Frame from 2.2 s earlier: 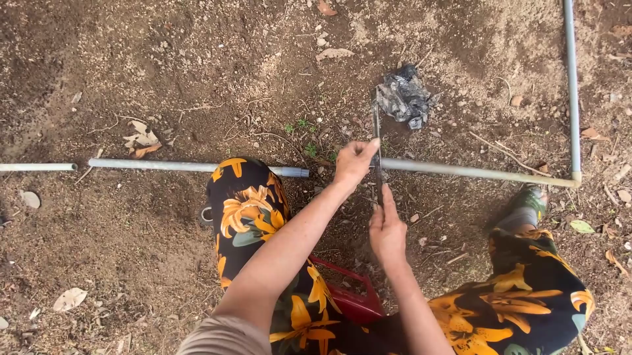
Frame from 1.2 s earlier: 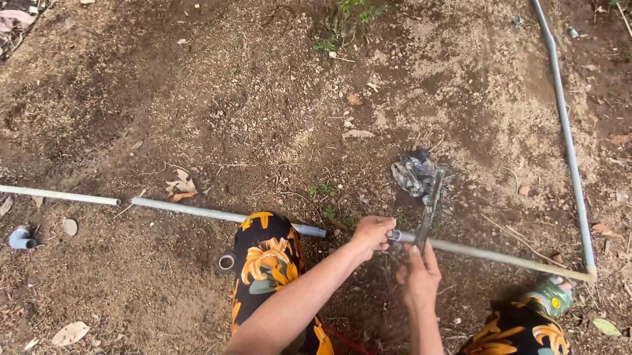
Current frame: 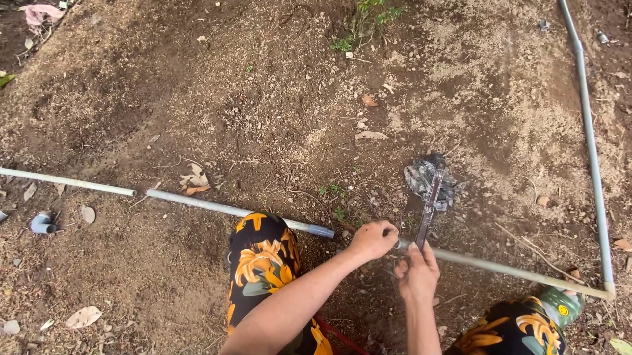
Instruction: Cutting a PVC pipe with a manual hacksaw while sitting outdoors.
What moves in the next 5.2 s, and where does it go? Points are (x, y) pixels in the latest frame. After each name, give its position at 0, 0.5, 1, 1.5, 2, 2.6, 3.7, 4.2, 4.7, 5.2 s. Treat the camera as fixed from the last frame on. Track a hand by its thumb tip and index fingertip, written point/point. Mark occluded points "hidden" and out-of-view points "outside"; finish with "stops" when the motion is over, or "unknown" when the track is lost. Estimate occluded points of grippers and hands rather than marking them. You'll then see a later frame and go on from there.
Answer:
small metal hacksaw: (428, 213) (428, 213) (436, 216) (435, 219) (404, 258) (413, 254) (408, 226) stops
long gray PVC pipe with elbow joint: (504, 269) (503, 271) (510, 273) (501, 264) (501, 264) (498, 262) (497, 256) (500, 259) (496, 255) (501, 259)
left hand: (396, 233)/(397, 234) (399, 235)/(393, 240) (407, 237)/(398, 241) (393, 230)/(392, 237) (396, 227)/(395, 232) (399, 225)/(398, 231) (406, 221)/(403, 227) (411, 222)/(404, 225) (400, 218)/(397, 220) (406, 223)/(402, 227)
right hand: (411, 246)/(415, 237) (410, 245)/(412, 239) (419, 245)/(423, 241) (423, 257)/(425, 248) (402, 321)/(414, 296) (405, 327)/(418, 300) (405, 291)/(408, 265) (395, 287)/(404, 263) (400, 285)/(405, 260) (402, 281)/(410, 258)

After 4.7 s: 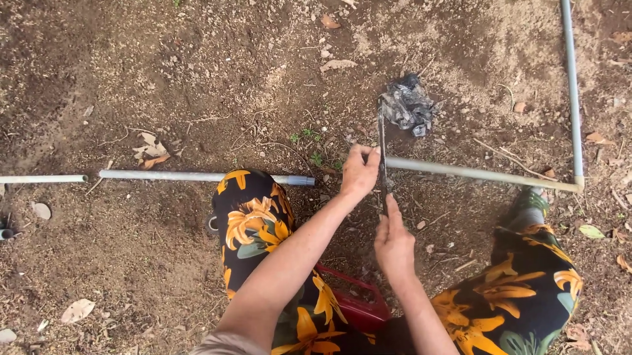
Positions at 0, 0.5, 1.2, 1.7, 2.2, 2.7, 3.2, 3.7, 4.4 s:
small metal hacksaw: (383, 160) (387, 159) (391, 158) (381, 177) (390, 158) (391, 157) (394, 176) (387, 174) (389, 155)
left hand: (377, 154)/(375, 157) (384, 158)/(381, 163) (389, 163)/(384, 164) (372, 152)/(372, 153) (383, 162)/(383, 164) (382, 160)/(382, 159) (375, 148)/(376, 151) (378, 150)/(378, 153) (381, 155)/(381, 156)
right hand: (385, 222)/(387, 197) (387, 218)/(392, 194) (390, 223)/(394, 199) (381, 242)/(388, 217) (389, 223)/(394, 200) (388, 220)/(392, 197) (396, 244)/(403, 220) (390, 238)/(395, 214) (385, 223)/(392, 199)

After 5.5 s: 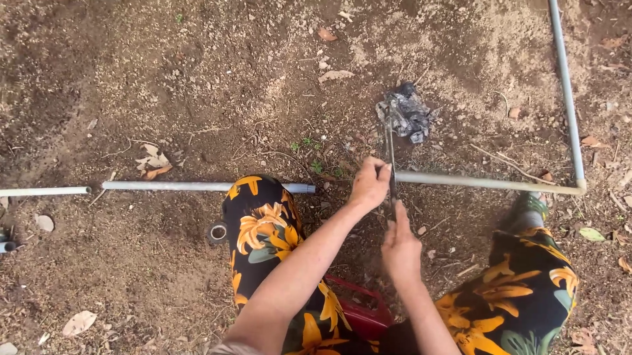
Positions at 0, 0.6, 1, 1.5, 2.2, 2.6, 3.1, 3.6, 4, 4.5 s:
small metal hacksaw: (392, 165) (386, 174) (395, 164) (395, 160) (390, 182) (390, 173) (388, 171) (393, 170) (384, 165) (381, 172)
left hand: (386, 169)/(386, 169) (380, 159)/(380, 157) (390, 166)/(387, 167) (393, 168)/(388, 163) (381, 157)/(381, 156) (384, 157)/(384, 156) (386, 154)/(383, 155) (388, 162)/(388, 162) (380, 156)/(380, 157) (374, 153)/(376, 152)
right hand: (394, 228)/(397, 203) (386, 236)/(390, 212) (393, 226)/(399, 203) (387, 224)/(395, 203) (395, 247)/(401, 222) (393, 239)/(398, 214) (386, 234)/(390, 210) (391, 233)/(396, 211) (384, 228)/(387, 203) (383, 235)/(387, 211)

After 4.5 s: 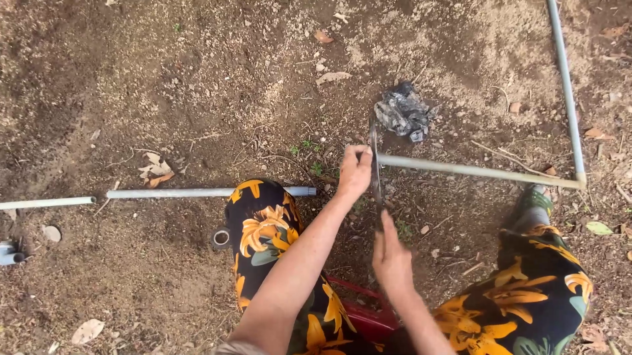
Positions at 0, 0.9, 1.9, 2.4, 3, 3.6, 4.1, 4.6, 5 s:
small metal hacksaw: (376, 173) (385, 157) (382, 162) (383, 158) (377, 179) (392, 164) (388, 165) (392, 161) (432, 131)
left hand: (369, 155)/(371, 153) (385, 160)/(383, 160) (381, 158)/(377, 156) (379, 162)/(378, 159) (371, 154)/(372, 153) (391, 170)/(387, 166) (382, 159)/(378, 165) (371, 170)/(366, 172) (380, 167)/(378, 168)
right hand: (381, 236)/(384, 212) (381, 219)/(388, 196) (380, 220)/(384, 196) (380, 217)/(387, 195) (382, 245)/(384, 218) (389, 228)/(395, 206) (392, 220)/(395, 197) (399, 216)/(404, 192) (418, 191)/(424, 176)

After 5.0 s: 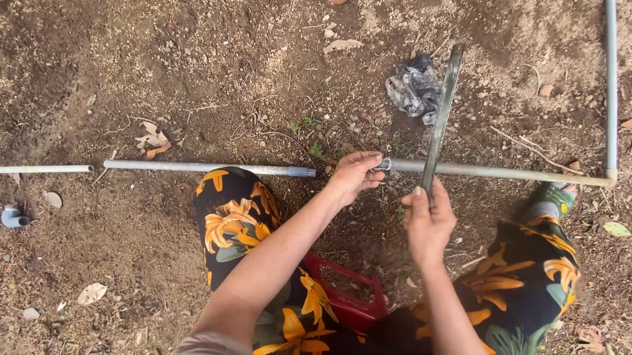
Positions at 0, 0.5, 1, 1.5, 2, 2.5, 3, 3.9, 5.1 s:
small metal hacksaw: (441, 123) (421, 130) (419, 130) (425, 127) (395, 180) (399, 182) (394, 169) (390, 155) (389, 159)
left hand: (380, 158)/(379, 158) (384, 166)/(383, 164) (380, 185)/(372, 185) (390, 173)/(389, 186) (383, 169)/(390, 179) (389, 164)/(393, 177) (384, 164)/(387, 175) (387, 170)/(389, 179) (386, 167)/(381, 173)
right hand: (419, 191)/(427, 174) (422, 172)/(424, 160) (421, 169)/(421, 158) (419, 176)/(423, 164) (395, 253)/(408, 227) (396, 256)/(409, 229) (393, 239)/(402, 212) (390, 227)/(394, 200) (386, 228)/(391, 203)

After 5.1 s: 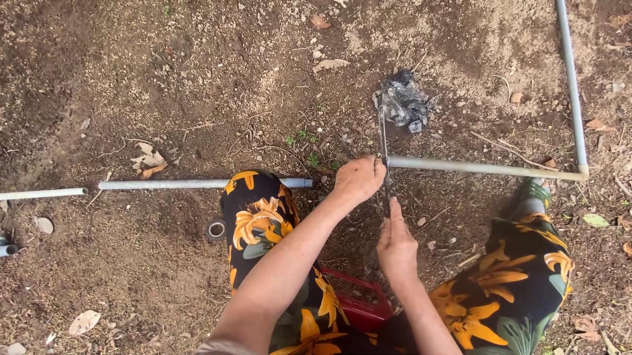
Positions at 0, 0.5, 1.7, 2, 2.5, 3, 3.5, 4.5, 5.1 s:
small metal hacksaw: (385, 160) (384, 173) (384, 157) (384, 151) (384, 148) (386, 149) (385, 147) (392, 148) (379, 174)
left hand: (383, 167)/(378, 174) (379, 154)/(373, 163) (379, 159)/(374, 170) (381, 156)/(375, 167) (381, 158)/(373, 168) (381, 156)/(379, 169) (381, 159)/(377, 171) (389, 167)/(384, 178) (374, 151)/(368, 162)
right hand: (387, 224)/(390, 200) (386, 240)/(387, 213) (383, 224)/(388, 199) (384, 214)/(387, 186) (387, 213)/(390, 186) (386, 212)/(390, 188) (387, 210)/(390, 184) (387, 215)/(395, 188) (381, 242)/(386, 218)

